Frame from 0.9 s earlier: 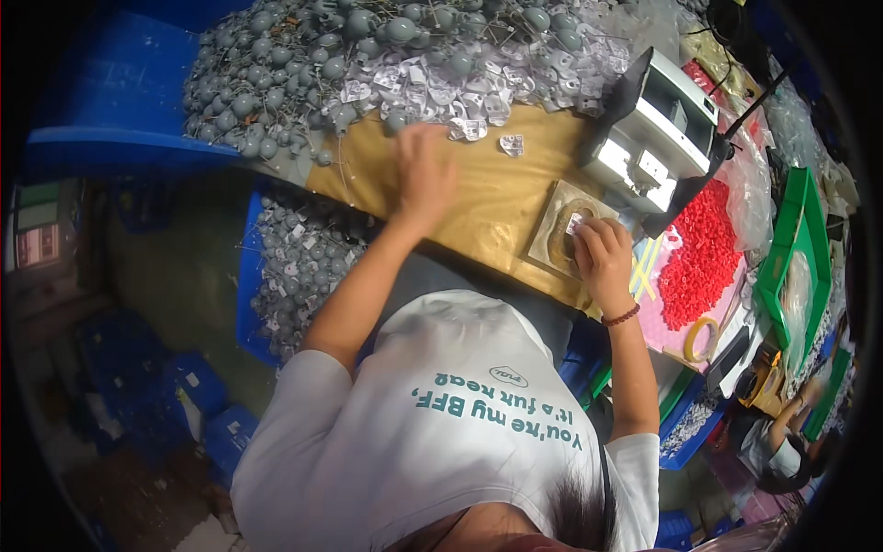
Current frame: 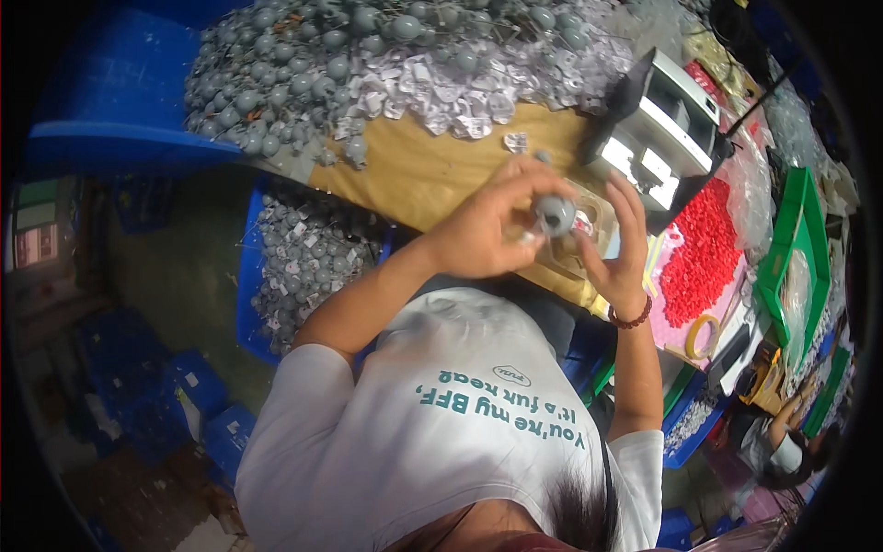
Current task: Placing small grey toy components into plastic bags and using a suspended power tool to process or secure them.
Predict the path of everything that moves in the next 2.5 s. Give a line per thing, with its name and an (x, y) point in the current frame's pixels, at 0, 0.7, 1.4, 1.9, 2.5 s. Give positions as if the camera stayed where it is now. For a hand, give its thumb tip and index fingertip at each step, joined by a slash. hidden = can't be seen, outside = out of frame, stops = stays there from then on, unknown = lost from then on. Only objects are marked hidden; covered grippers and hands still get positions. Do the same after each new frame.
grey ball toy part with wire stems: (555, 215) (541, 256) (542, 232) (570, 227) (603, 222)
left hand: (532, 237)/(562, 192) (545, 260)/(557, 252) (537, 251)/(557, 241) (553, 238)/(582, 225) (556, 237)/(578, 227)
right hand: (584, 228)/(597, 191) (596, 248)/(593, 237) (583, 255)/(581, 230) (621, 269)/(628, 245) (608, 234)/(612, 208)

